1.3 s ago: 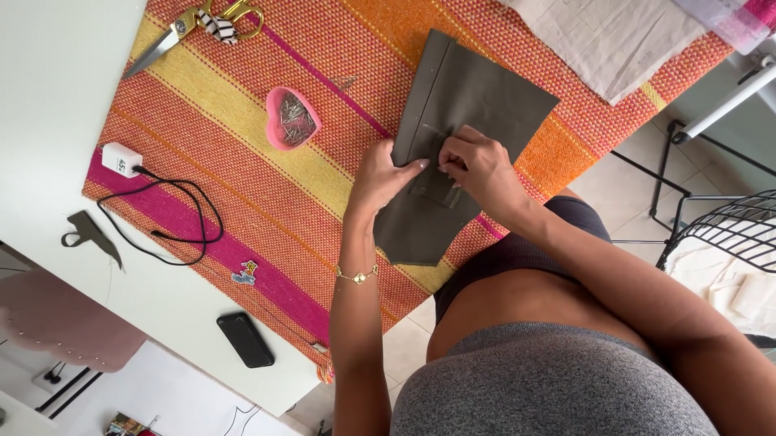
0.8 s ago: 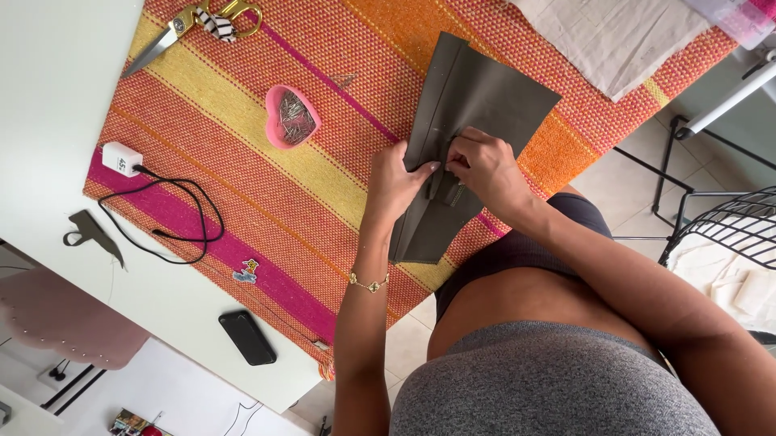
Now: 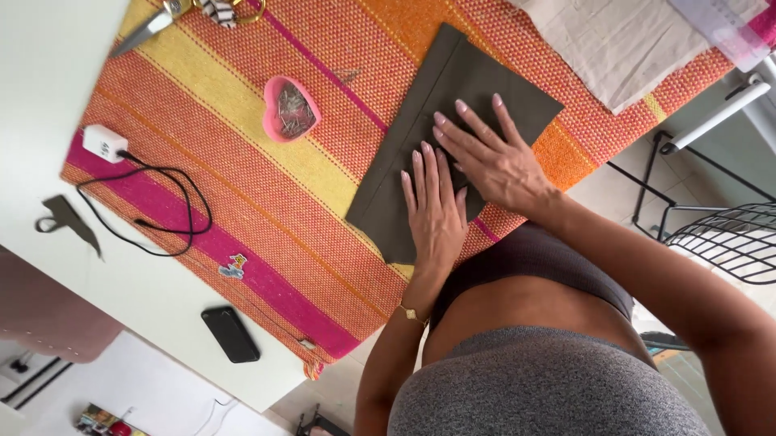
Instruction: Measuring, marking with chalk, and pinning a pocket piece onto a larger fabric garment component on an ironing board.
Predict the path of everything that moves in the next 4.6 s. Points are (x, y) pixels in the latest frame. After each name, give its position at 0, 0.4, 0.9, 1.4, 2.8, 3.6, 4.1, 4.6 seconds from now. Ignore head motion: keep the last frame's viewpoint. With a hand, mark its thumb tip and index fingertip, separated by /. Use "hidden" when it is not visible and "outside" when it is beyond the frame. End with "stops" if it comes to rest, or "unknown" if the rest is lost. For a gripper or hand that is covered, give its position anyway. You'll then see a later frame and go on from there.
dark olive fabric panel with pocket: (449, 145) (449, 145) (449, 145) (453, 147) (440, 171) (448, 166) stops
left hand: (462, 186)/(442, 151) (468, 199)/(430, 165) (359, 189)/(338, 168) (444, 114)/(417, 141) (413, 204)/(386, 193) (421, 198)/(403, 191) (420, 201)/(404, 200) (423, 210)/(409, 213)
right hand: (453, 160)/(433, 130) (454, 166)/(430, 128) (549, 93)/(555, 57) (511, 191)/(507, 170) (441, 154)/(420, 139) (439, 163)/(437, 157) (439, 158)/(435, 155) (423, 198)/(403, 195)

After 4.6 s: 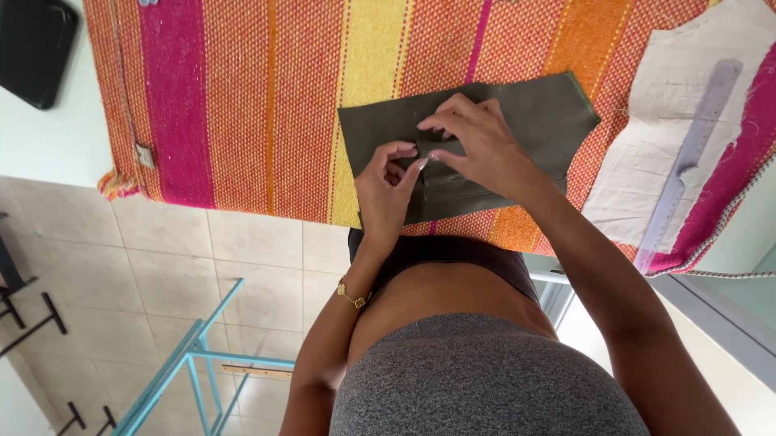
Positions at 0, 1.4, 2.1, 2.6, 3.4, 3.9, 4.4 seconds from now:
left hand: (422, 160)/(409, 149) (420, 156)/(420, 149) (421, 156)/(422, 142) (416, 149)/(415, 145) (420, 167)/(424, 157) (412, 157)/(401, 155) (417, 164)/(425, 155)
right hand: (434, 151)/(425, 131) (426, 149)/(426, 148) (437, 152)/(434, 147) stops

